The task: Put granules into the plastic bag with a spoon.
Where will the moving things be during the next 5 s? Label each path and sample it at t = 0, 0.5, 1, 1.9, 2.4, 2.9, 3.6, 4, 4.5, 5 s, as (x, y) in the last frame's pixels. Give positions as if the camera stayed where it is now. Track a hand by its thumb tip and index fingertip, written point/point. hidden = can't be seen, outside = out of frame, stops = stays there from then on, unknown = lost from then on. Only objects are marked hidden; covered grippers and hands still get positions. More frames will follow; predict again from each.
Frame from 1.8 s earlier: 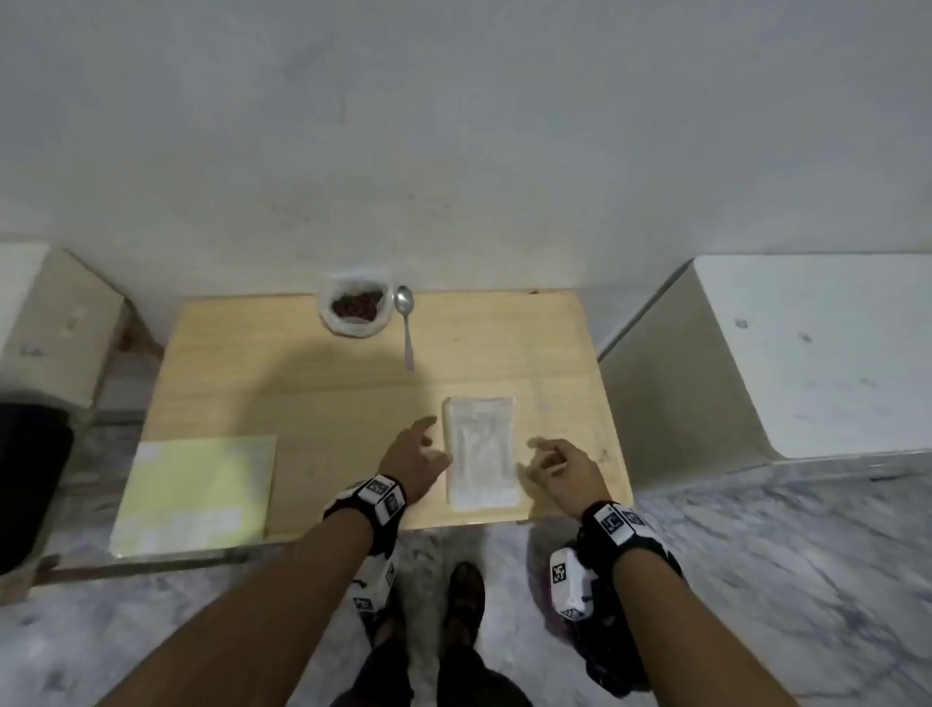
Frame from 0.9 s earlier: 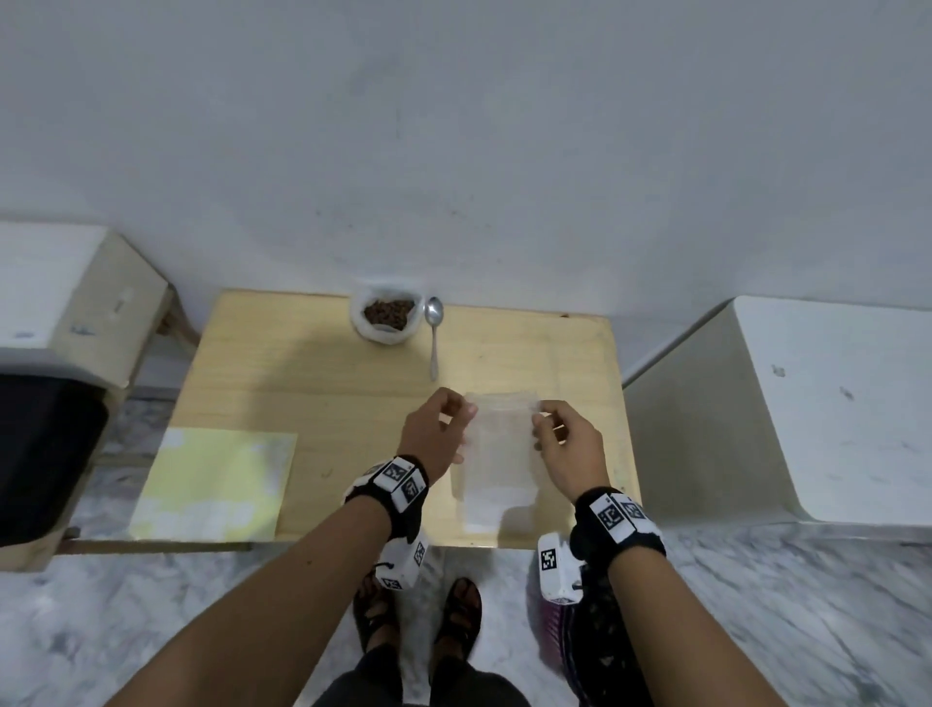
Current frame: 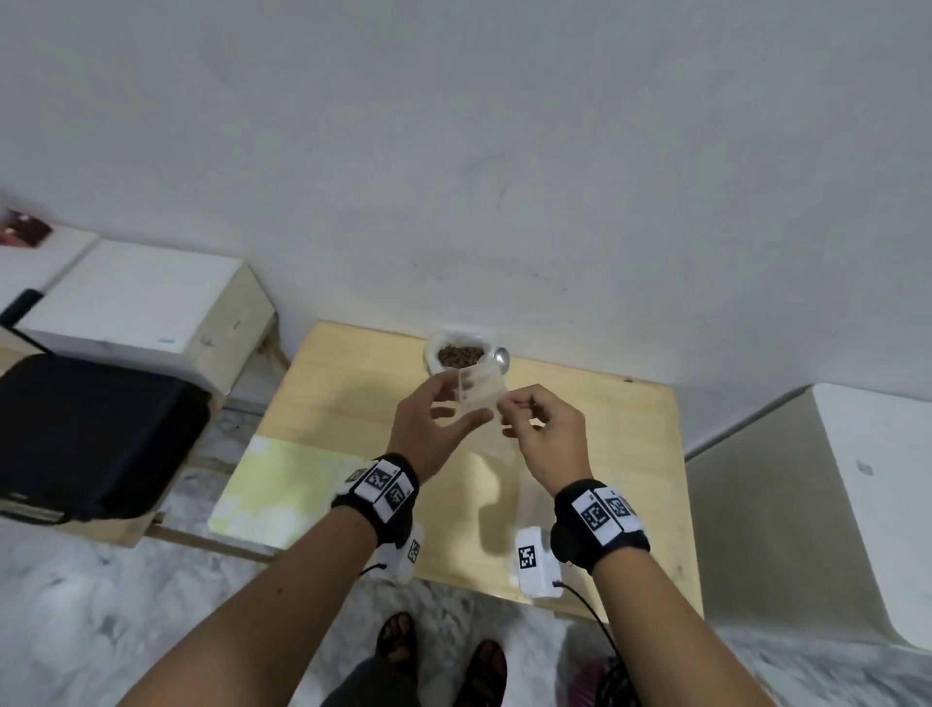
transparent zip plastic bag: (484, 405) (419, 384) (411, 366) (407, 372) (414, 368) (419, 359) (422, 356) (423, 363) (425, 377) (423, 380)
metal spoon: (501, 366) (501, 366) (496, 377) (499, 381) (513, 370) (490, 332) (479, 371) (484, 358) (481, 342) (488, 355)
left hand: (489, 411)/(463, 376) (415, 382)/(401, 355) (406, 368)/(398, 345) (403, 376)/(394, 350) (409, 370)/(402, 343) (418, 361)/(411, 334) (417, 360)/(410, 336) (421, 367)/(415, 339) (431, 371)/(423, 346) (424, 375)/(410, 353)
right hand: (506, 405)/(503, 407) (505, 411)/(499, 404) (489, 410)/(500, 407) (500, 413)/(505, 410) (537, 382)/(535, 390) (515, 334)/(513, 341) (501, 374)/(495, 378) (514, 363)/(513, 368) (513, 341)/(513, 347) (518, 373)/(515, 376)

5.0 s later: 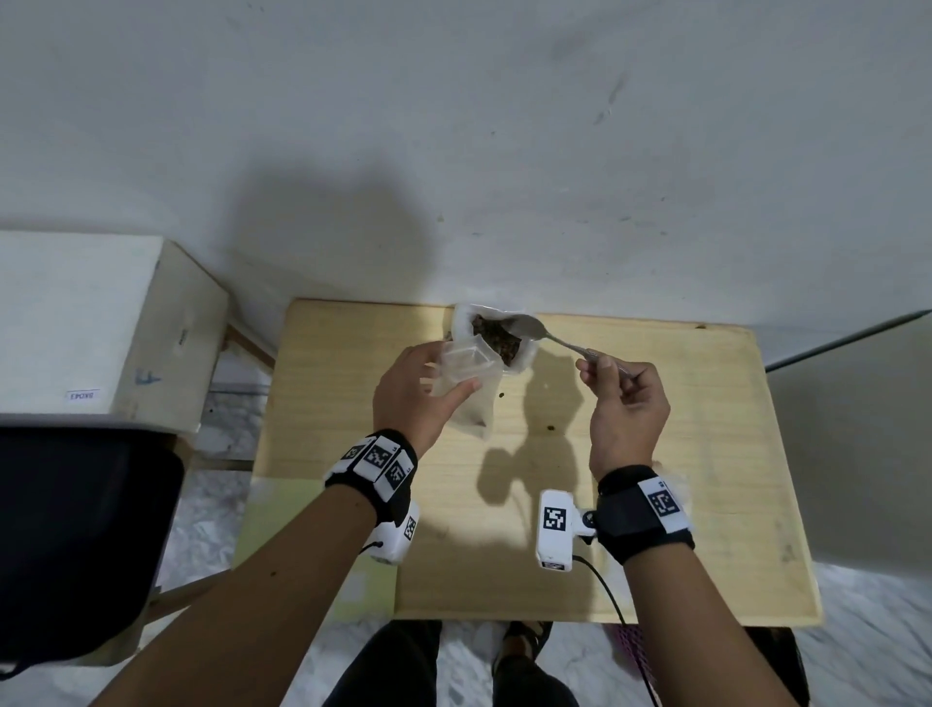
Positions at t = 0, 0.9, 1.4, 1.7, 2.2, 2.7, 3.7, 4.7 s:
transparent zip plastic bag: (472, 383) (462, 358) (459, 366) (460, 376) (466, 392) (459, 377) (448, 348) (451, 374)
metal spoon: (562, 343) (515, 362) (531, 353) (540, 336) (539, 357) (538, 353) (499, 364) (534, 326)
left hand: (477, 381)/(450, 350) (463, 369)/(438, 334) (461, 376)/(440, 338) (463, 387)/(439, 347) (471, 391)/(444, 354) (466, 381)/(439, 345) (447, 357)/(424, 325) (454, 372)/(433, 334)
right hand: (608, 363)/(608, 371) (540, 367)/(537, 373) (563, 361)/(565, 364) (588, 347)/(589, 352) (591, 369)/(591, 371) (583, 381)/(586, 388) (509, 359)/(511, 372) (584, 336)/(587, 344)

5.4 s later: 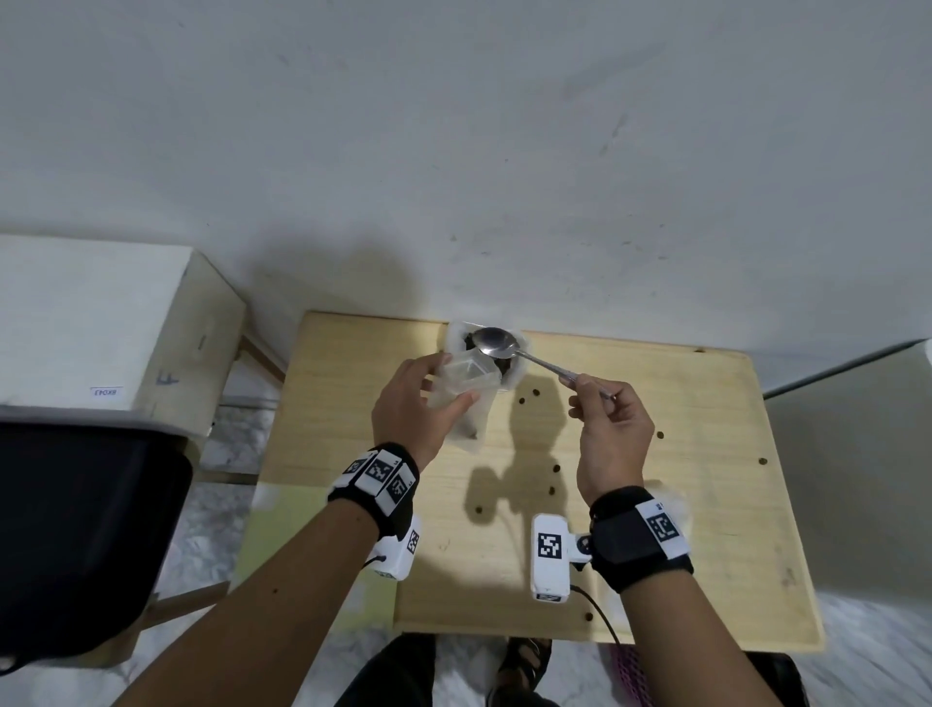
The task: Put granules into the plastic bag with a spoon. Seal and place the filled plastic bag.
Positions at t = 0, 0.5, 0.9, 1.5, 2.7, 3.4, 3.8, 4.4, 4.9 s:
transparent zip plastic bag: (469, 396) (444, 375) (443, 369) (484, 365) (804, 477) (827, 530) (489, 467) (452, 556) (461, 564)
metal spoon: (539, 361) (524, 375) (498, 373) hidden hidden hidden hidden (501, 376) (501, 376)
left hand: (473, 393)/(449, 360) (448, 382)/(421, 352) (447, 375)/(420, 345) (496, 371)/(461, 327) (727, 337)/(741, 349) (749, 361)/(719, 368) (453, 417)/(419, 402) (424, 550)/(419, 541) (439, 553)/(418, 556)
right hand: (583, 381)/(583, 390) (556, 388)/(554, 398) (519, 389)/(515, 399) (513, 357)/(515, 346) (816, 349)/(810, 361) (821, 388)/(806, 383) (516, 415)/(515, 416) (475, 537)/(490, 557) (477, 544)/(505, 543)

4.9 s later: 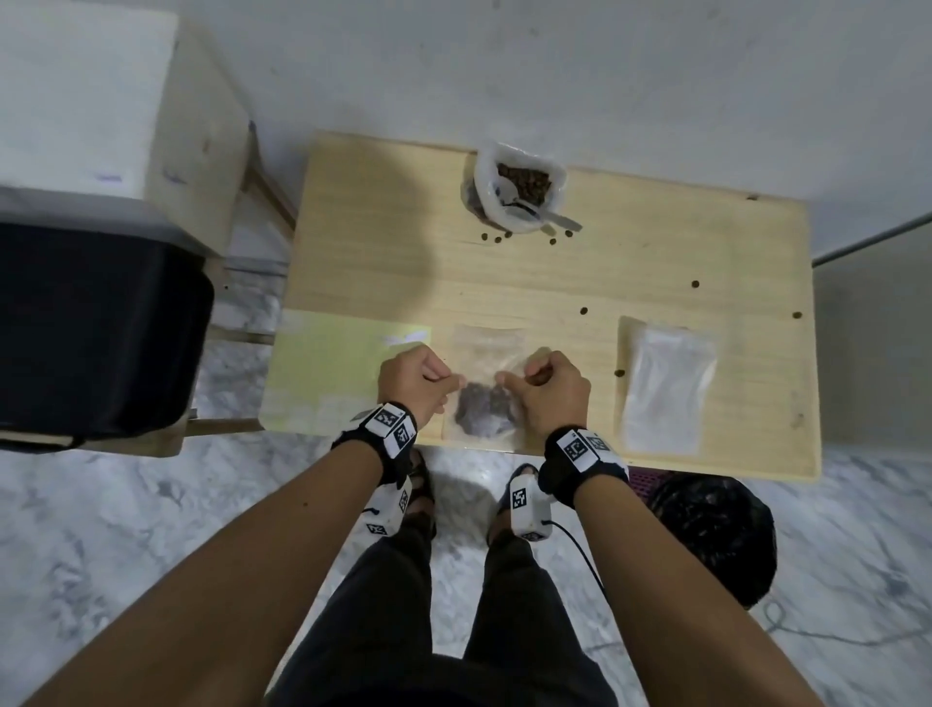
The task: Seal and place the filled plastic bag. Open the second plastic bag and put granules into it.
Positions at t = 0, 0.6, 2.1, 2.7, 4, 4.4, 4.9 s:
transparent zip plastic bag: (667, 389) (667, 389) (722, 163) (498, 152) (474, 163) (478, 163) (479, 169)
metal spoon: (536, 208) (536, 208) (536, 208) (536, 208) (554, 194) (546, 209) (563, 176)
left hand: (464, 380)/(444, 382) (598, 353)/(577, 351) (729, 162)/(676, 89) (497, 149)/(468, 113) (481, 172)/(450, 145) (484, 174)/(455, 144) (486, 182)/(456, 145)
right hand: (501, 375)/(528, 376) (641, 354)/(661, 362) (776, 120)/(793, 122) (596, 151)/(598, 151) (578, 215)/(577, 224) (568, 228)/(562, 225) (605, 207)/(598, 208)

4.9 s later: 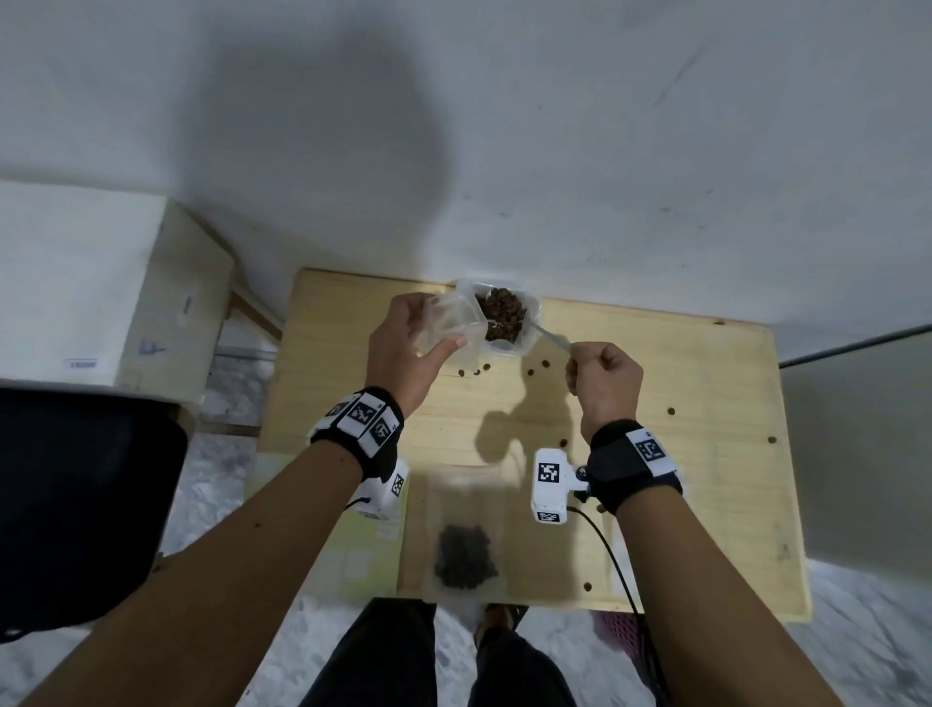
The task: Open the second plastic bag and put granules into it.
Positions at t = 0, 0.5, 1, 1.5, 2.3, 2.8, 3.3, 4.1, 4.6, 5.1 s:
transparent zip plastic bag: (454, 324) (475, 334) (471, 321) (448, 311) (450, 312) (450, 327) (476, 329) (442, 308) (450, 304) (450, 305)
metal spoon: (536, 327) (547, 313) (557, 297) (558, 336) (527, 347) (550, 332) (547, 309) (557, 321) (529, 327) (516, 347)
left hand: (460, 339)/(431, 306) (489, 331)/(462, 292) (483, 329)/(452, 295) (458, 322)/(426, 290) (454, 326)/(422, 295) (462, 340)/(428, 309) (490, 328)/(460, 287) (451, 317)/(417, 282) (454, 317)/(424, 285) (455, 319)/(426, 285)
right hand: (577, 356)/(570, 359) (599, 336)/(595, 342) (609, 320)/(604, 328) (589, 351)/(585, 358) (556, 362)/(549, 367) (589, 357)/(585, 362) (603, 329)/(596, 336) (593, 339)/(590, 348) (556, 351)/(553, 357) (533, 364)/(530, 365)

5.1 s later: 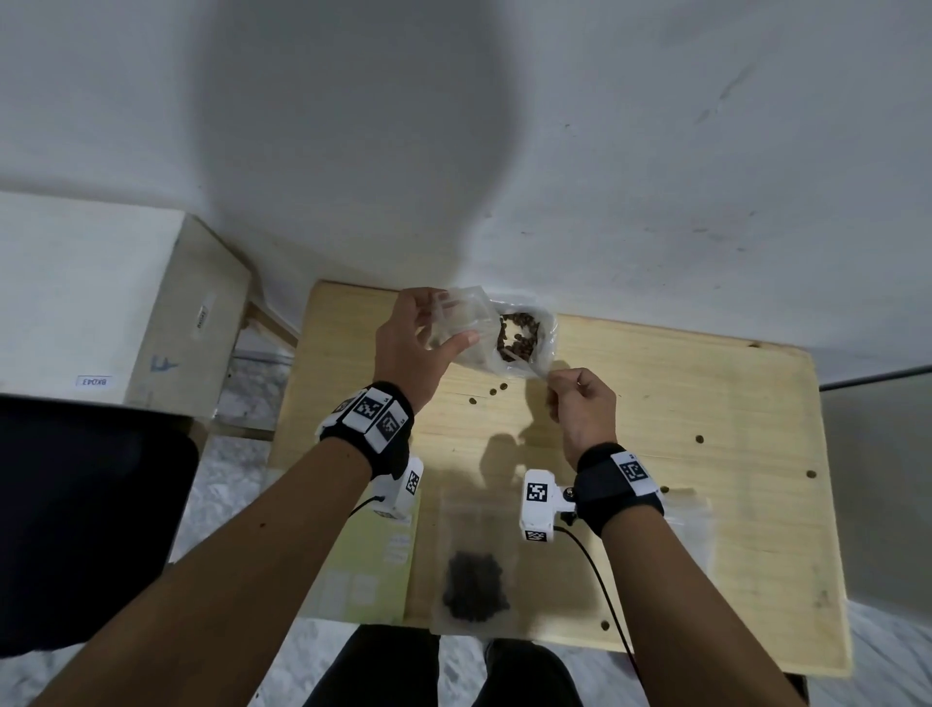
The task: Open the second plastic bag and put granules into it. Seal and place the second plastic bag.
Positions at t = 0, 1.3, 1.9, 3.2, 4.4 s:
transparent zip plastic bag: (466, 324) (517, 345) (476, 331) (667, 366) outside
metal spoon: (534, 367) (588, 324) (564, 366) (537, 374) (537, 374)
left hand: (472, 339)/(443, 303) (531, 337)/(494, 292) (487, 329)/(449, 291) (646, 287)/(628, 277) outside
right hand: (553, 385)/(549, 387) (646, 349)/(646, 369) (605, 388)/(598, 397) (788, 296)/(773, 302) outside

